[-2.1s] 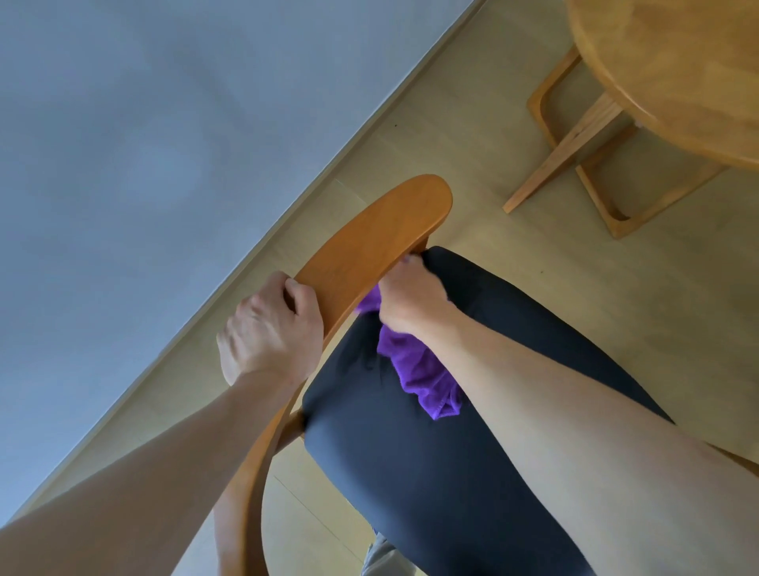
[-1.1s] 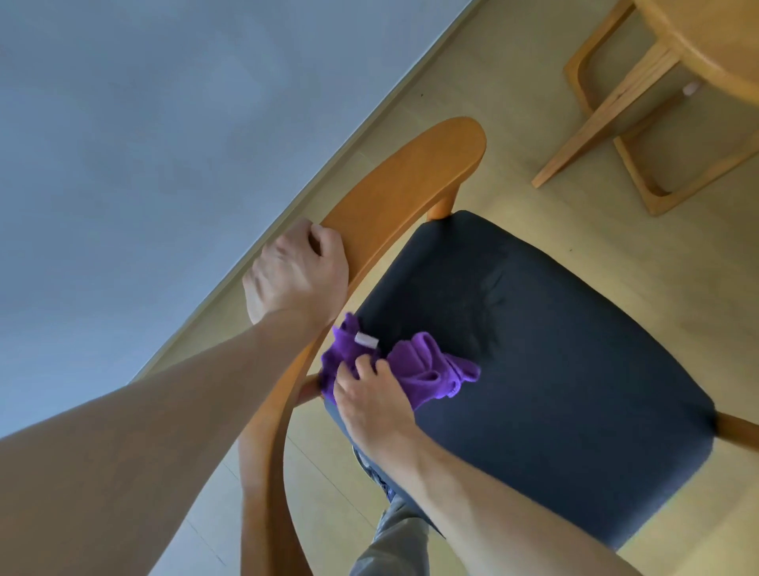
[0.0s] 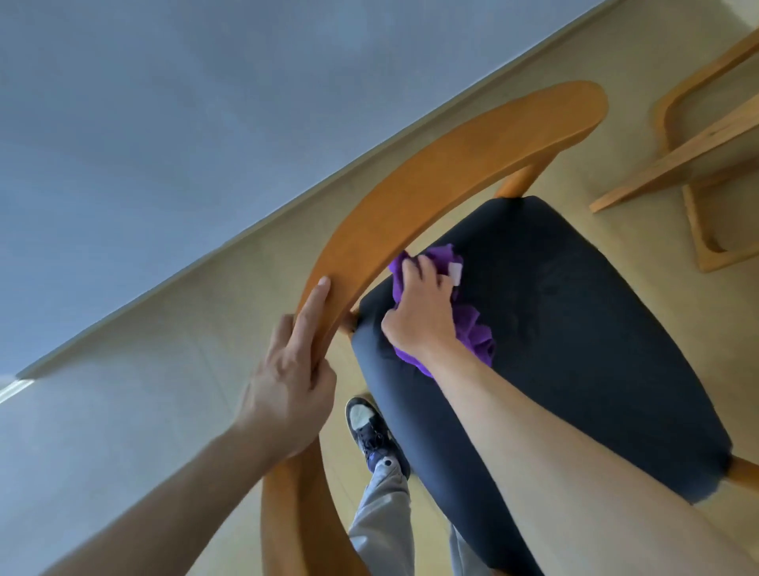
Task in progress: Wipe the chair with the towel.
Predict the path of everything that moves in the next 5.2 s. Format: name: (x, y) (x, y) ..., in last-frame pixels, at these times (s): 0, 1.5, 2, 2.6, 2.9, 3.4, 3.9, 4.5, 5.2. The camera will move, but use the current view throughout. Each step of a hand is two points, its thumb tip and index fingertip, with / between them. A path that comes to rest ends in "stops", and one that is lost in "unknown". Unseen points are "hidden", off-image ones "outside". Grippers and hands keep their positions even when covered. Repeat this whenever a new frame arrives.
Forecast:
purple towel: (455, 311) (419, 354) (424, 351) (497, 315) (479, 378) (458, 394) (438, 385) (423, 369) (440, 420)
left hand: (324, 363)/(323, 280) (320, 354)/(308, 272) (322, 350)/(303, 272) (328, 339)/(303, 271) (328, 340)/(305, 270) (330, 340)/(306, 269) (327, 339)/(305, 272) (324, 340)/(304, 270) (324, 345)/(304, 270)
right hand: (397, 317)/(404, 272) (381, 401)/(379, 398) (389, 406)/(373, 380) (441, 348)/(436, 309) (452, 418)/(439, 416) (428, 440)/(415, 425) (414, 440)/(391, 396) (387, 407)/(373, 361) (410, 471)/(410, 461)

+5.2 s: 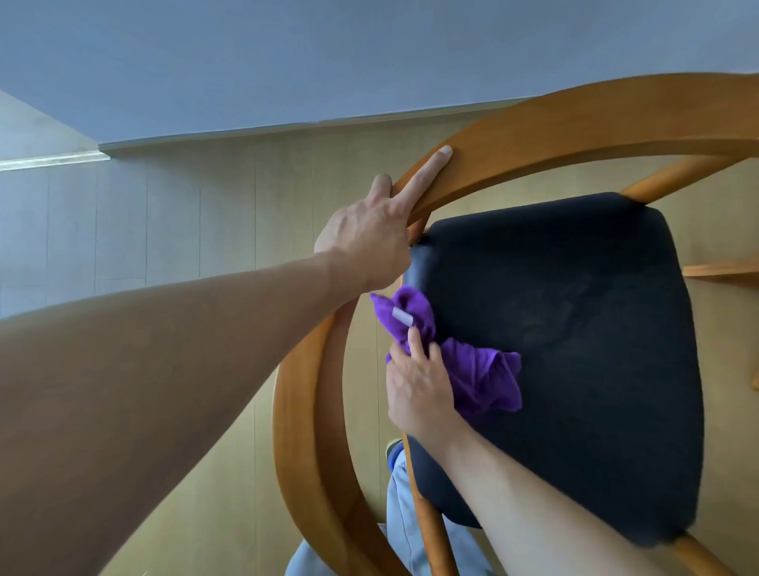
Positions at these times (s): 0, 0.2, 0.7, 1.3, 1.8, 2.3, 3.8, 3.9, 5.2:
purple towel: (448, 356) (456, 384) (454, 386) (457, 411) (447, 384) (464, 454) (455, 430) (475, 449) (484, 457)
left hand: (402, 224)/(432, 138) (407, 224)/(435, 139) (410, 222)/(441, 141) (341, 448)/(303, 393) (379, 534)/(377, 515) (388, 537)/(378, 564) (415, 564)/(391, 574) stops
right hand: (402, 381)/(403, 375) (408, 416)/(409, 418) (412, 426)/(409, 411) (434, 470)/(420, 447) (414, 436)/(399, 392) (450, 467)/(427, 452) (441, 504)/(422, 484) (473, 532)/(463, 518) (452, 529)/(444, 520)

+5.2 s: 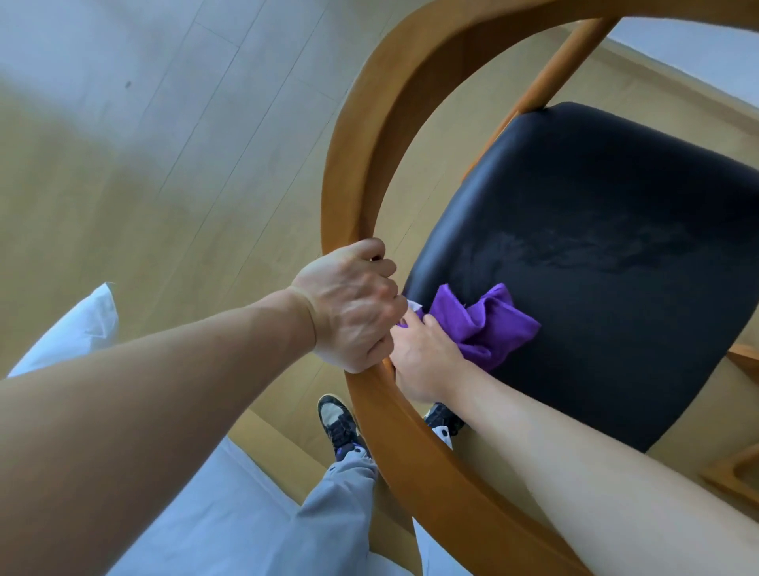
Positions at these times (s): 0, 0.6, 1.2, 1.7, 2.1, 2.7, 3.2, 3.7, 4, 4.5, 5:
purple towel: (468, 324) (476, 344) (475, 334) (514, 260) (483, 310) (464, 373) (557, 244) (484, 358) (540, 294) (498, 378) (505, 330)
right hand: (403, 359)/(398, 353) (431, 391)/(412, 370) (446, 394)/(411, 349) (503, 254)/(505, 220) (445, 322)/(442, 319) (412, 391)/(414, 389) (574, 218)/(580, 196) (493, 315)/(488, 321) (563, 266)/(567, 254) (509, 338)/(504, 328) (506, 308)/(505, 301)

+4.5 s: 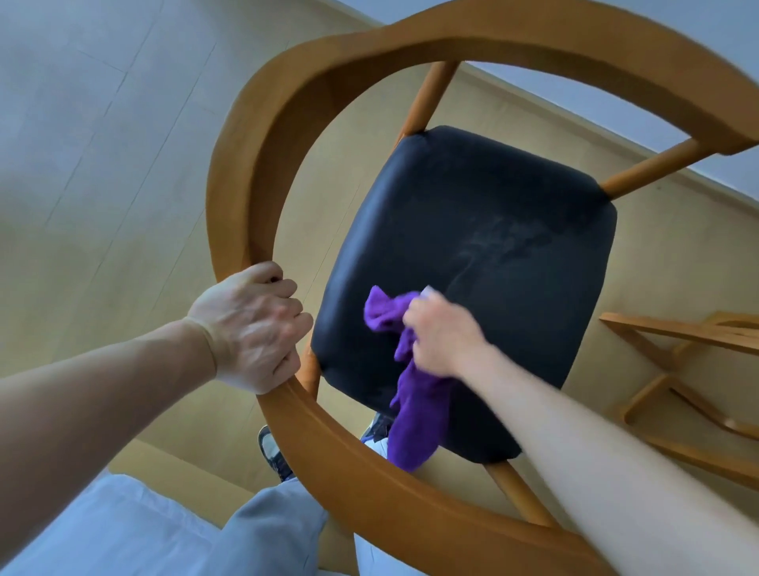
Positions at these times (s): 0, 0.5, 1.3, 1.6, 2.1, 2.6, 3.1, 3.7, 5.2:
purple towel: (415, 375) (416, 330) (481, 278) (394, 319) (460, 267) (540, 274) (558, 273) (555, 328) (546, 233)
left hand: (298, 333)/(269, 334) (296, 331)/(267, 334) (298, 336)/(269, 336) (292, 341)/(264, 339) (417, 286)/(426, 267) (457, 288)/(460, 247) (534, 325)/(526, 281) (508, 367)/(524, 343) (502, 238)/(510, 231)
right hand: (420, 337)/(415, 328) (414, 310)/(413, 304) (499, 249)/(516, 238) (394, 297)/(387, 283) (466, 265)/(460, 253) (567, 241)/(570, 230) (585, 251)/(582, 228) (560, 324)/(563, 322) (573, 238)/(576, 215)

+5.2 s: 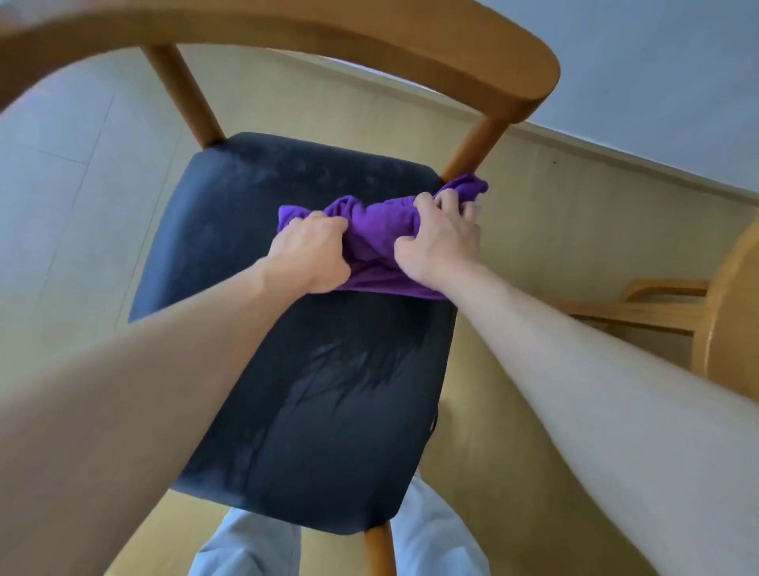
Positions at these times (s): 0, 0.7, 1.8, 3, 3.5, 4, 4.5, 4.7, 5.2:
purple towel: (379, 242) (354, 290) (348, 403) (387, 375) (332, 515) (363, 378) (339, 462) (323, 478) (209, 387)
left hand: (328, 257)/(334, 247) (287, 273)/(290, 266) (314, 391)/(328, 384) (359, 366)/(369, 357) (301, 520)/(310, 517) (308, 367)/(320, 361) (281, 478)/(288, 477) (264, 496)/(260, 503) (153, 348)/(155, 349)
right hand: (408, 243)/(416, 214) (389, 284)/(404, 261) (355, 416)/(373, 430) (409, 364)/(422, 370) (358, 517)/(393, 528) (387, 357)/(407, 363) (364, 496)/(381, 505) (354, 518)/(363, 511) (209, 415)/(233, 389)

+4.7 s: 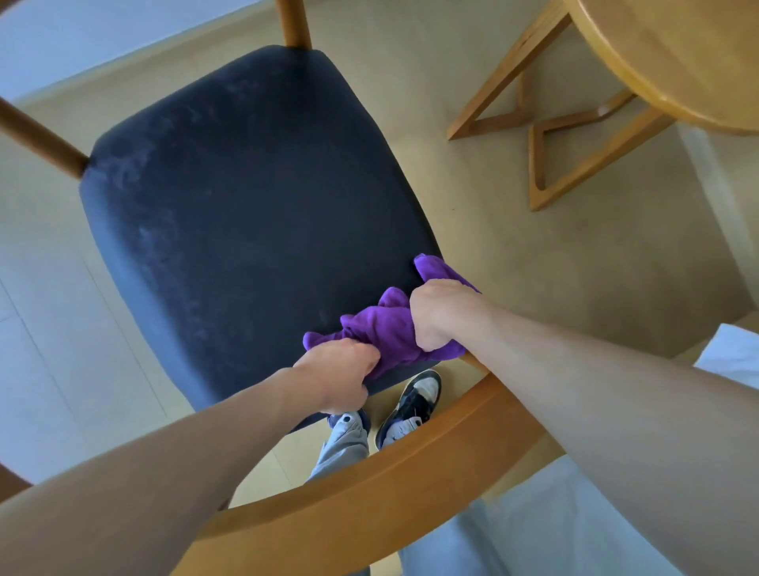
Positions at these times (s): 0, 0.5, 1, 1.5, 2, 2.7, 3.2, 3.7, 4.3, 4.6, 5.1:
purple towel: (388, 329) (254, 340) (303, 347) (307, 317) (181, 248) (305, 287) (338, 275) (416, 314) (314, 358) (359, 333) (339, 350)
left hand: (359, 377)/(358, 377) (188, 349)/(190, 346) (281, 352)/(281, 342) (249, 318)/(241, 308) (157, 223)/(130, 220) (243, 303)/(245, 288) (297, 270)/(302, 262) (426, 310)/(464, 300) (285, 342)/(332, 354) (390, 320)/(408, 311) (320, 334)/(379, 339)
right hand: (430, 333)/(432, 325) (269, 349)/(271, 325) (337, 357)/(338, 321) (300, 273)/(315, 254) (154, 228)/(166, 216) (346, 294)/(360, 295) (313, 294)/(342, 304) (423, 322)/(445, 337) (290, 366)/(304, 382) (393, 345)/(426, 362) (313, 373)/(353, 384)

